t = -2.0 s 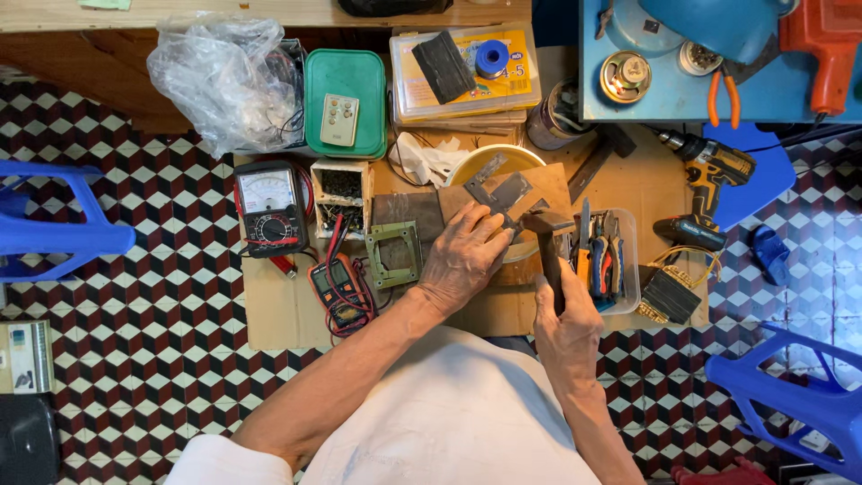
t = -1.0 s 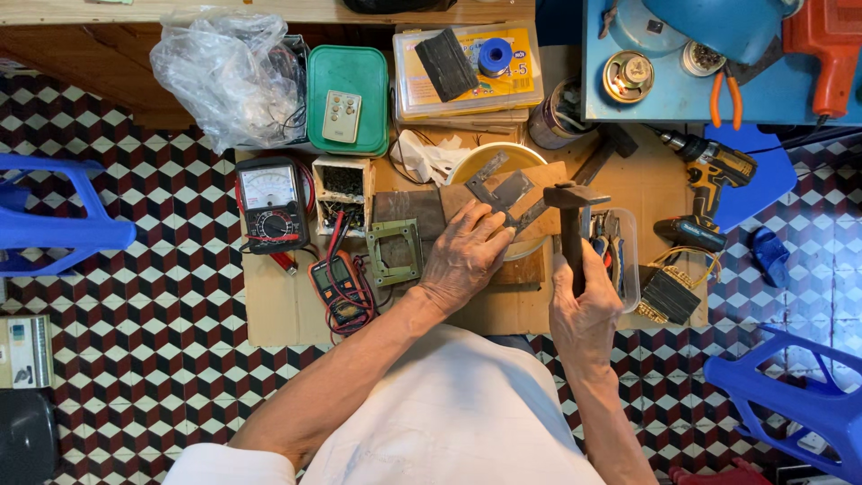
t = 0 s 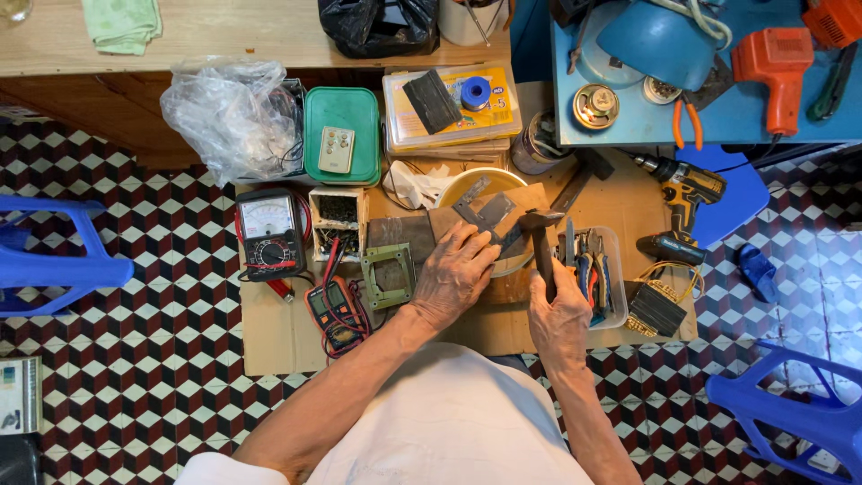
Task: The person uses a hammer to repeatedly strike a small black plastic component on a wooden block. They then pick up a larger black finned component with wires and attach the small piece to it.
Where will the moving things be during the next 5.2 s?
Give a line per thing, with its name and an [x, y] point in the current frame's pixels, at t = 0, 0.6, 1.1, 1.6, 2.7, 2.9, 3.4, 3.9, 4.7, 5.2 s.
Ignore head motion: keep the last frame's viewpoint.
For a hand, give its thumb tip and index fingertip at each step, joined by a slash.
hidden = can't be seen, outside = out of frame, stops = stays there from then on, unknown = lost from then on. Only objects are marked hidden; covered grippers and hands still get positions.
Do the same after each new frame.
wooden-handled hammer: [541, 251] [635, 309] [613, 333] [674, 346] [674, 346] [674, 346] [674, 346] [674, 346] [674, 346] [558, 304]
black E-shaped plate: [492, 214] [502, 190] [553, 209] [547, 224] [542, 236] [534, 235] [520, 233] [554, 223] [508, 235] [481, 243]
left hand: [490, 268]/[495, 247] [468, 184]/[468, 189] [513, 222]/[512, 212] [537, 243]/[538, 215] [514, 246]/[520, 232] [506, 241]/[509, 241] [495, 242]/[497, 239] [549, 253]/[543, 212] [490, 207]/[503, 215] [473, 216]/[456, 187]
right hand: [537, 272]/[545, 256] [566, 306]/[584, 302] [535, 301]/[533, 281] [561, 239]/[550, 238] [568, 249]/[563, 235] [563, 247]/[557, 238] [552, 247]/[549, 233] [556, 249]/[564, 224] [530, 270]/[534, 252] [547, 299]/[549, 292]

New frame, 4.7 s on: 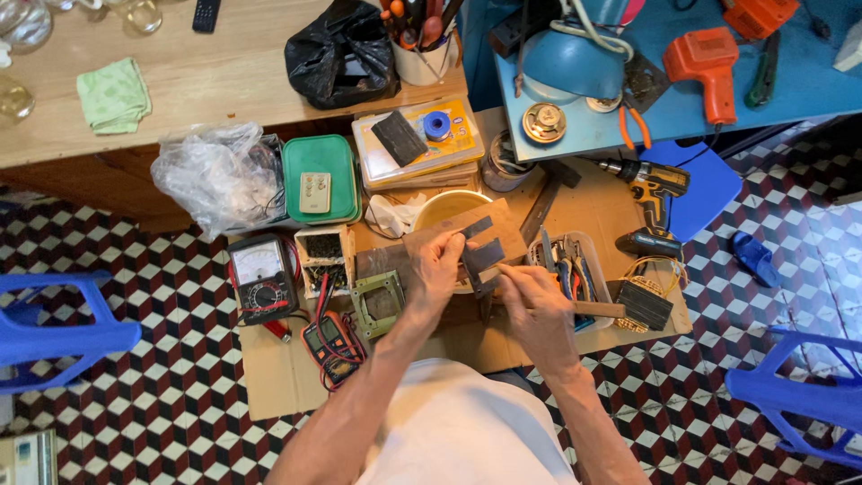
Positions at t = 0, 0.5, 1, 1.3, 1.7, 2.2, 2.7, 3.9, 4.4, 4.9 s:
wooden-handled hammer: [572, 307] [533, 312] [513, 270] [440, 251] [427, 256] [421, 259] [399, 266] [399, 277] [463, 279] [449, 282]
black E-shaped plate: [482, 256] [462, 269] [459, 268] [463, 268] [463, 270] [461, 268] [458, 264] [455, 267] [466, 247] [461, 237]
left hand: [461, 234]/[477, 240] [451, 245]/[431, 220] [471, 307]/[458, 252] [474, 305]/[461, 254] [471, 309]/[460, 256] [473, 304]/[458, 252] [451, 304]/[442, 266] [450, 306]/[444, 267] [443, 235]/[444, 230] [469, 284]/[467, 258]
right hand: [506, 286]/[507, 268] [539, 317]/[540, 310] [544, 307]/[551, 287] [498, 288]/[503, 252] [491, 290]/[492, 257] [492, 295]/[492, 262] [488, 290]/[487, 259] [482, 299]/[483, 277] [526, 291]/[533, 280] [513, 289]/[519, 268]

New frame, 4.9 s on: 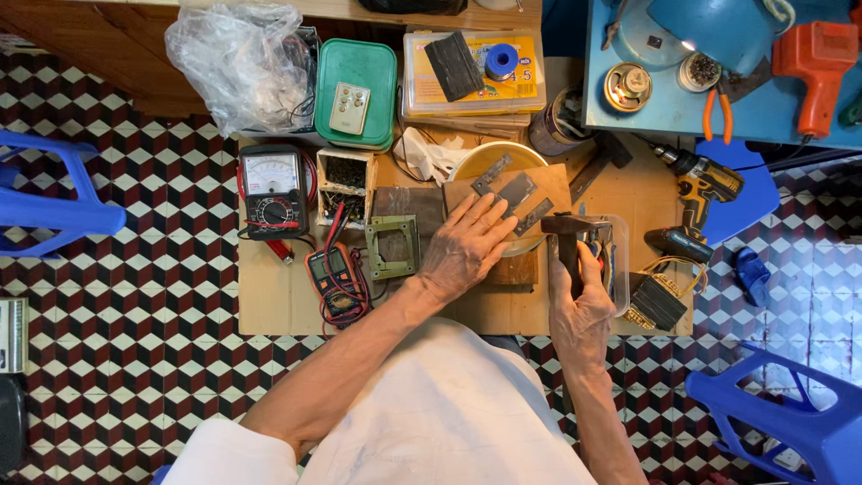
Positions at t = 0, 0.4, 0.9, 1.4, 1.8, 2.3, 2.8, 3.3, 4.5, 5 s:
wooden-handled hammer: [571, 260] [561, 248] [547, 249] [554, 250] [553, 238] [551, 244] [540, 248] [523, 228] [607, 276] [532, 218]
left hand: [506, 245]/[513, 217] [501, 246]/[516, 217] [493, 242]/[516, 215] [495, 242]/[515, 215] [493, 241]/[514, 216] [494, 247]/[506, 215] [493, 247]/[503, 218] [506, 232]/[468, 173] [523, 248]/[519, 207] [505, 240]/[495, 196]
right hand: [557, 264]/[569, 244] [553, 256]/[565, 227] [543, 260]/[556, 232] [549, 262]/[565, 235] [547, 249]/[557, 224] [547, 254]/[559, 226] [536, 259]/[546, 235] [518, 234]/[527, 211] [594, 278]/[598, 266] [524, 227]/[535, 203]

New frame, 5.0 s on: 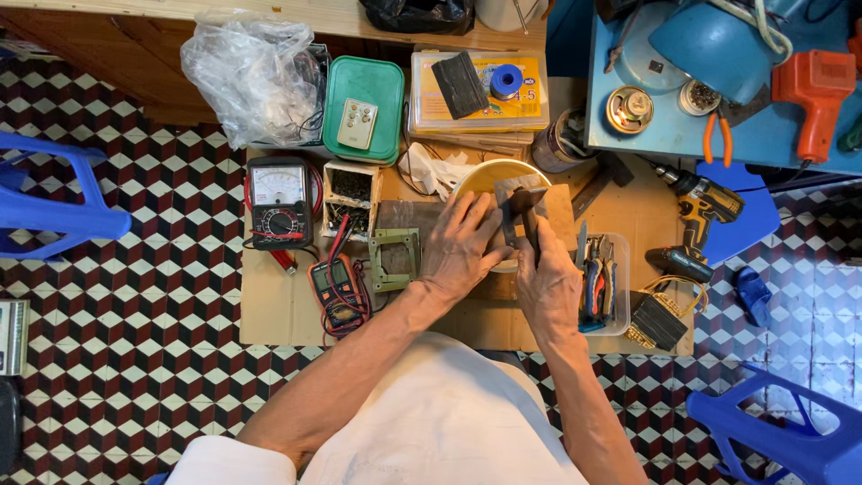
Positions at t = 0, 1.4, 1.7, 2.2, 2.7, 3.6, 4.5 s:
wooden-handled hammer: [532, 232] [527, 229] [529, 238] [543, 253] [554, 232] [553, 236] [543, 220]
black E-shaped plate: [521, 209] [514, 203] [515, 205] [519, 206] [518, 209] [523, 232] [522, 229]
left hand: [504, 252]/[496, 209] [492, 252]/[501, 228] [496, 253]/[502, 228] [496, 252]/[503, 230] [497, 260]/[503, 233] [504, 277]/[504, 227] [495, 275]/[507, 228]
right hand: [524, 241]/[535, 218] [521, 239]/[528, 215] [524, 251]/[538, 225] [537, 265]/[547, 244] [547, 242]/[557, 216] [546, 248]/[560, 222] [536, 235]/[544, 215]

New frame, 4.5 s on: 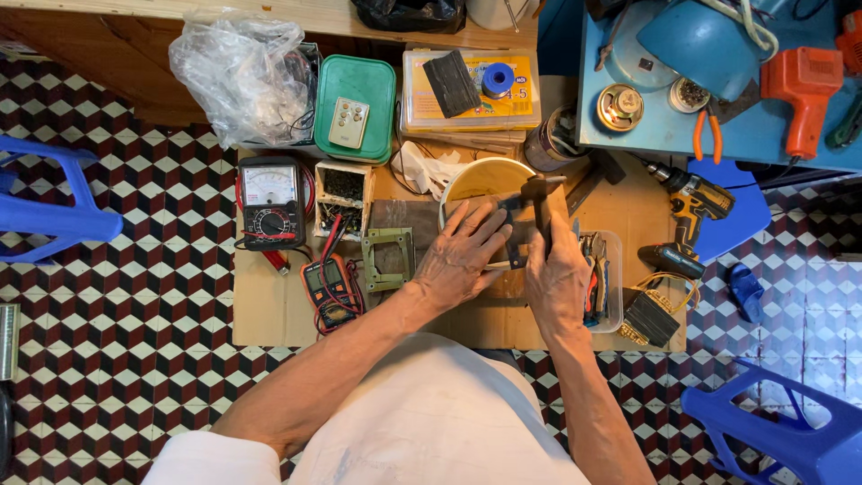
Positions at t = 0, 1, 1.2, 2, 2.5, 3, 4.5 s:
wooden-handled hammer: [544, 222] [607, 278] [583, 280] [561, 270] [560, 251] [551, 225] [585, 319]
black E-shaped plate: [523, 230] [515, 230] [518, 223] [515, 217] [515, 216] [513, 215] [575, 227]
left hand: [496, 276]/[508, 229] [478, 271]/[490, 223] [498, 270]/[496, 217] [494, 275]/[504, 232] [490, 275]/[505, 232] [487, 272]/[505, 233] [543, 235]/[577, 192]
right hand: [537, 237]/[545, 217] [595, 279]/[601, 265] [568, 282]/[575, 266] [554, 277]/[566, 255] [554, 262]/[560, 244] [549, 233]/[556, 216] [571, 320]/[564, 322]

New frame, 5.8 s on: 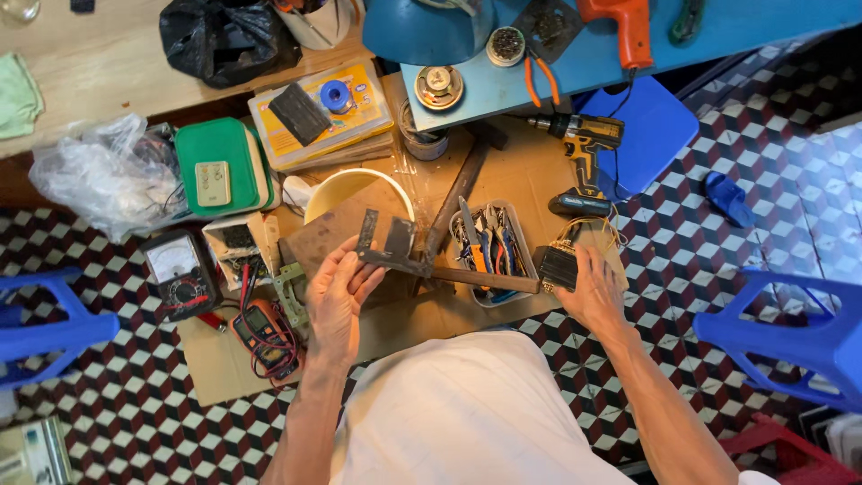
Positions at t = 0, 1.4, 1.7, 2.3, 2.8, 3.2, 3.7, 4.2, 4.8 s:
wooden-handled hammer: [465, 275] [479, 276] [494, 276] [486, 239] [408, 219] [409, 209] [409, 228] [418, 227] [386, 205]
black E-shaped plate: [395, 244] [383, 234] [362, 226] [356, 216] stops
left hand: [351, 255]/[362, 239] [365, 240]/[384, 238] [357, 240]/[357, 223] [389, 255]/[369, 222] [379, 256]/[366, 220] [382, 261]/[369, 222] [379, 262]/[365, 217] [381, 266]/[368, 224] [379, 268]/[369, 227]
right hand: [559, 292]/[581, 248] [445, 273]/[454, 249] [471, 281]/[468, 267] [484, 265]/[488, 249] [412, 237]/[403, 204] [409, 228]/[402, 198] [412, 243]/[403, 213] [419, 244]/[411, 216] [391, 219]/[382, 193]

